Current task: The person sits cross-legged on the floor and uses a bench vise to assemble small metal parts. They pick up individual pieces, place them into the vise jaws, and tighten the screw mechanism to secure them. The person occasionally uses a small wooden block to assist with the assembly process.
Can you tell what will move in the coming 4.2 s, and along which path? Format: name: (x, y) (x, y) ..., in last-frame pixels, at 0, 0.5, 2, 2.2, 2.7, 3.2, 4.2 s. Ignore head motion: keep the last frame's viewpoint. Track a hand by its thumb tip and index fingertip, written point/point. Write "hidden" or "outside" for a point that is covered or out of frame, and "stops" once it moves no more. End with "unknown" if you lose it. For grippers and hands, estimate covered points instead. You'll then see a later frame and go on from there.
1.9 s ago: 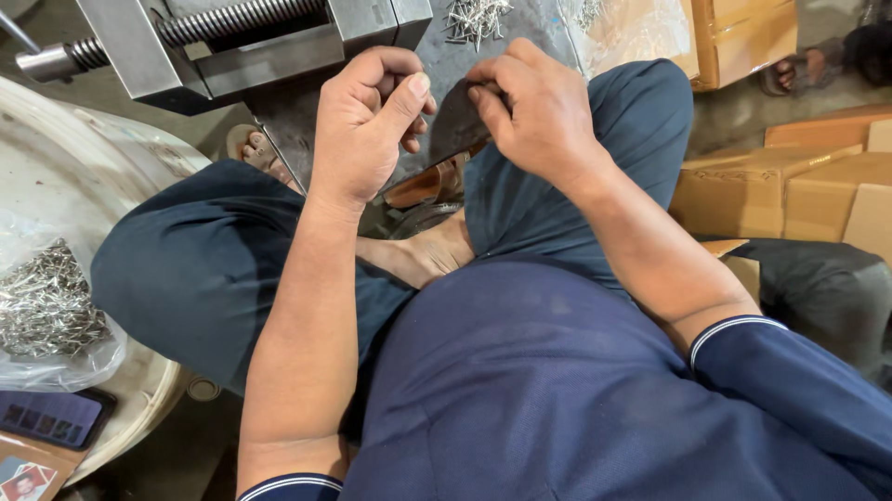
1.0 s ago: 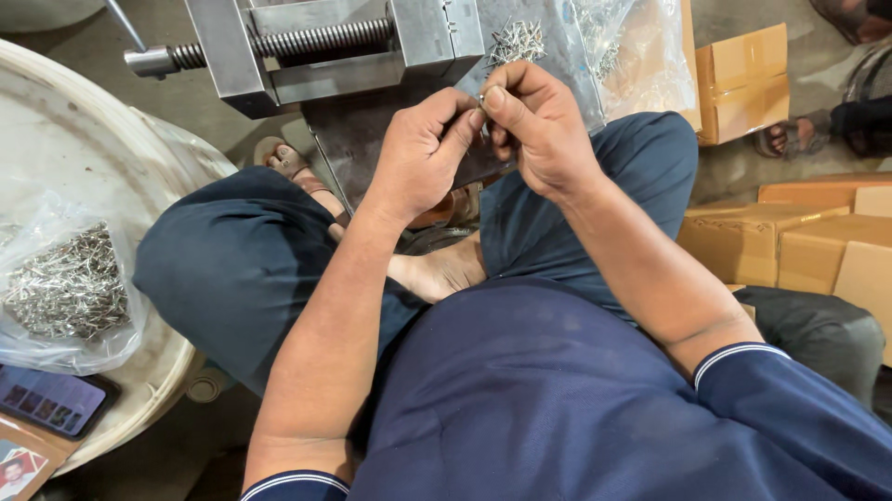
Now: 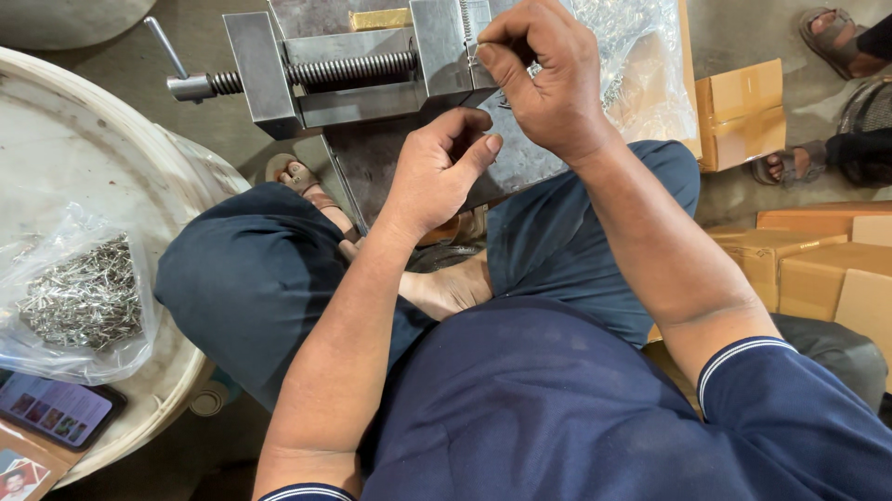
small metal pin: (471, 60) (460, 56) (434, 54) (434, 54) hidden hidden hidden
left hand: (499, 144)/(492, 133) (487, 144)/(482, 129) (459, 145)/(459, 118) (459, 147)/(461, 128) (456, 154)/(453, 130) (436, 170)/(436, 150) (455, 166)/(439, 160)
right hand: (485, 45)/(494, 40) (469, 47)/(477, 41) (432, 113)/(433, 64) (433, 116)/(434, 71) (459, 112)/(464, 72) (486, 133)/(497, 98) (495, 151)/(492, 141)

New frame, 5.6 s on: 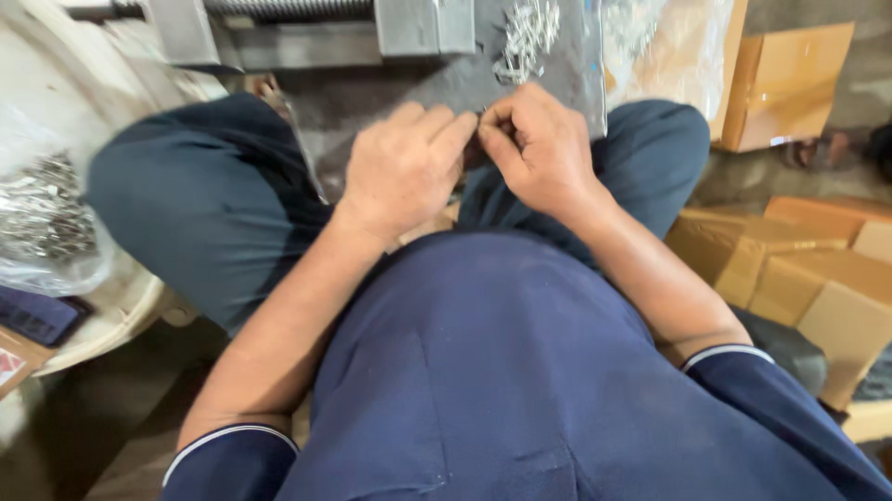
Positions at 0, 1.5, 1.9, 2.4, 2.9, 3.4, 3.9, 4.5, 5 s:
small metal pin: (479, 114) (481, 2) (477, 9) hidden hidden hidden hidden hidden hidden
small metal pin: hidden (510, 103) hidden hidden hidden hidden hidden (406, 105) (414, 116)
left hand: (462, 149)/(465, 122) (463, 120)/(460, 103) (466, 120)/(459, 101) (441, 121)/(434, 107) (404, 128)/(395, 90) (433, 112)/(428, 86) (428, 120)/(422, 96) (395, 115)/(401, 97) (406, 124)/(410, 107)
right hand: (484, 128)/(494, 123) (498, 7)/(501, 4) (530, 21)/outside (499, 114)/(505, 97) (443, 125)/(442, 114) (496, 117)/(494, 104) (479, 113)/(489, 110) (416, 109)/(411, 105) (433, 123)/(434, 111)

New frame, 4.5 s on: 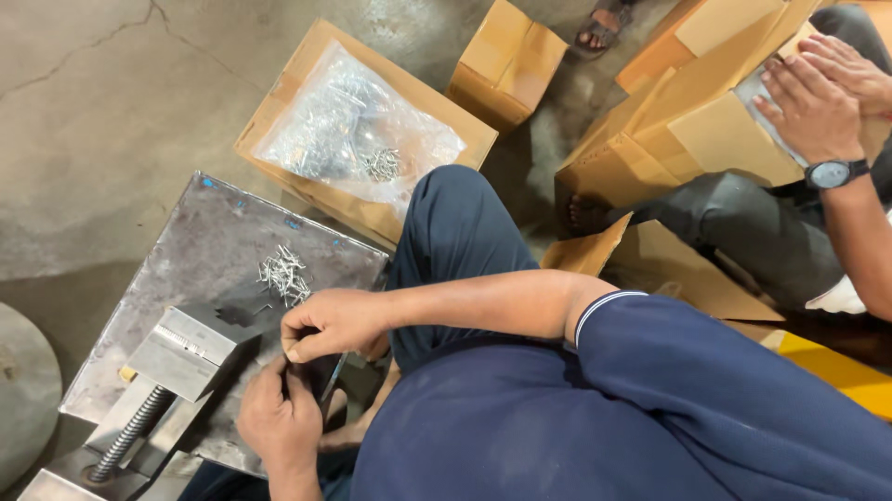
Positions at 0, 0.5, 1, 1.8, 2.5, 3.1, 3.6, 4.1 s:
small metal pin: (290, 360) (293, 367) (246, 319) hidden hidden hidden hidden hidden
left hand: (294, 368)/(288, 355) (302, 368)/(295, 356) (304, 346)/(268, 330) (307, 348)/(276, 336) (289, 367)/(258, 355) (299, 362)/(285, 336) (305, 360)/(282, 339) (307, 362)/(284, 342)
right hand: (293, 359)/(294, 355) (300, 364)/(297, 355) (253, 315)/(247, 308) (279, 272)/(268, 268) (301, 336)/(305, 315) (330, 379)/(296, 334) stops

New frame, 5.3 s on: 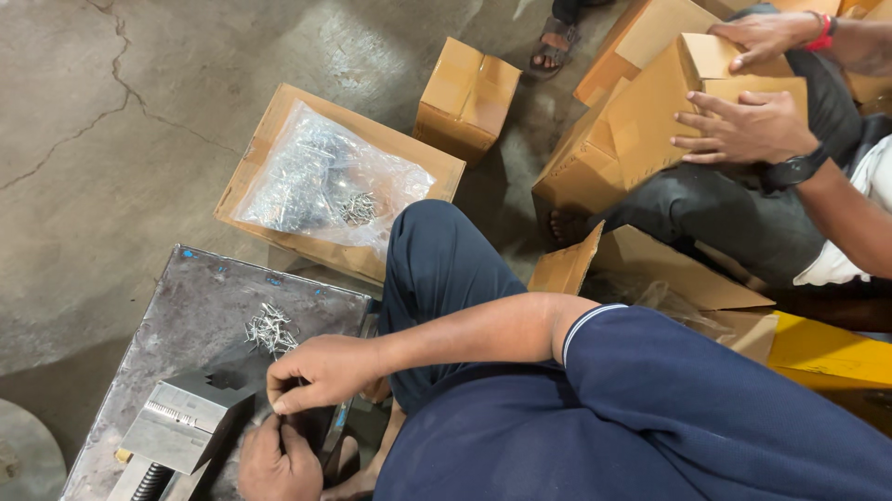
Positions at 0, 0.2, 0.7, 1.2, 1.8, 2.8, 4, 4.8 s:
small metal pin: hidden (282, 424) (283, 414) (310, 370) (217, 369) (214, 371) hidden hidden
left hand: (288, 423)/(281, 408) (289, 426)/(283, 412) (293, 419)/(286, 410) (310, 391)/(297, 383) (305, 388)/(265, 372) (308, 388)/(269, 372) (309, 402)/(279, 395) (278, 426)/(249, 423)
right hand: (282, 413)/(280, 407) (290, 424)/(282, 413) (293, 418)/(289, 408) (315, 360)/(315, 355) (224, 357)/(222, 355) (224, 359)/(221, 356) (319, 328)/(312, 319) (285, 384)/(281, 373)

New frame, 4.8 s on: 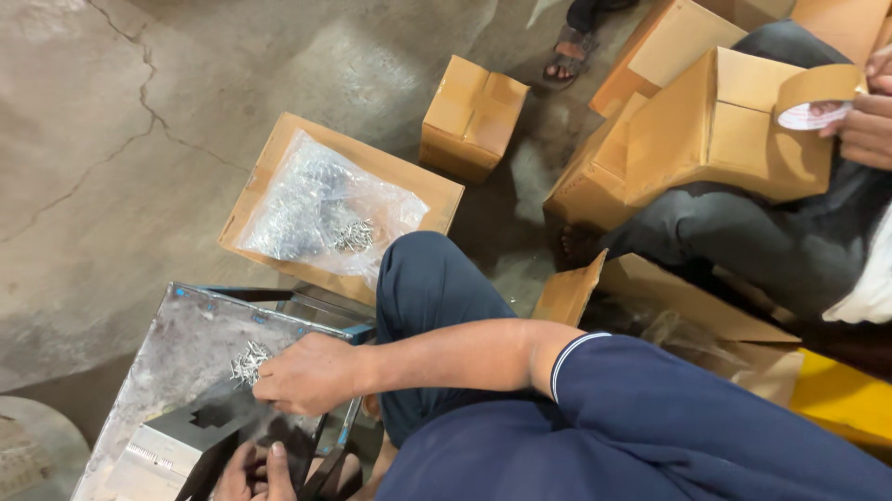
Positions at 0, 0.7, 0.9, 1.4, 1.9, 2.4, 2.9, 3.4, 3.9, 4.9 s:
left hand: (280, 444)/(254, 440) (273, 444)/(251, 446) (341, 460)/(340, 424) (344, 430)/(309, 418) (279, 454)/(242, 444) (312, 445)/(281, 431) (332, 428)/(298, 413) (307, 430)/(295, 422) (289, 436)/(278, 436) (299, 413)/(299, 407)
right hand: (281, 410)/(278, 399) (266, 422)/(266, 416) (274, 426)/(270, 420) (262, 415)/(260, 407) (260, 427)/(258, 421) (253, 433)/(246, 429) (261, 420)/(259, 416) (284, 407)/(277, 403) (296, 401)/(292, 394) (309, 418)/(296, 413)

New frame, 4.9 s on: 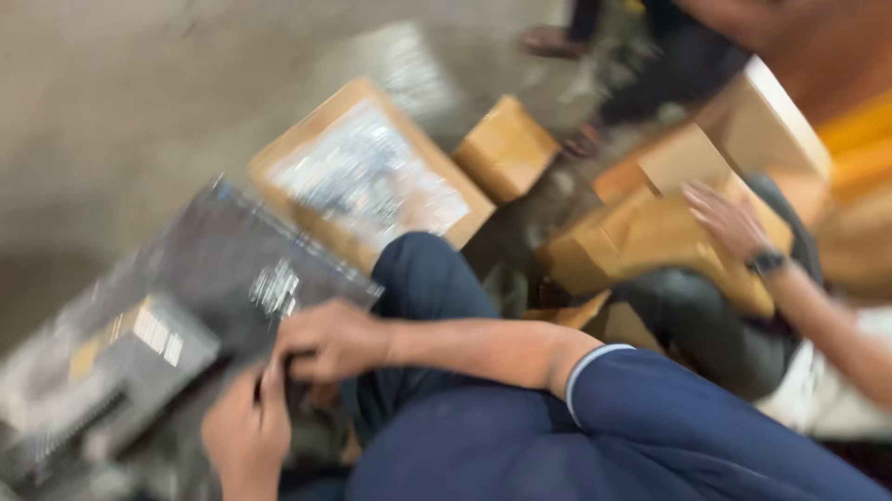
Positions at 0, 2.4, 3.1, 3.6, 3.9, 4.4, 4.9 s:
small metal pin: hidden hidden (214, 387) (262, 337) (226, 318) (202, 333) hidden
right hand: (293, 370)/(282, 360) (234, 395)/(225, 387) (243, 394)/(232, 385) (271, 340)/(270, 329) (235, 310)/(238, 304) (218, 324)/(212, 321) (320, 326)/(313, 319)

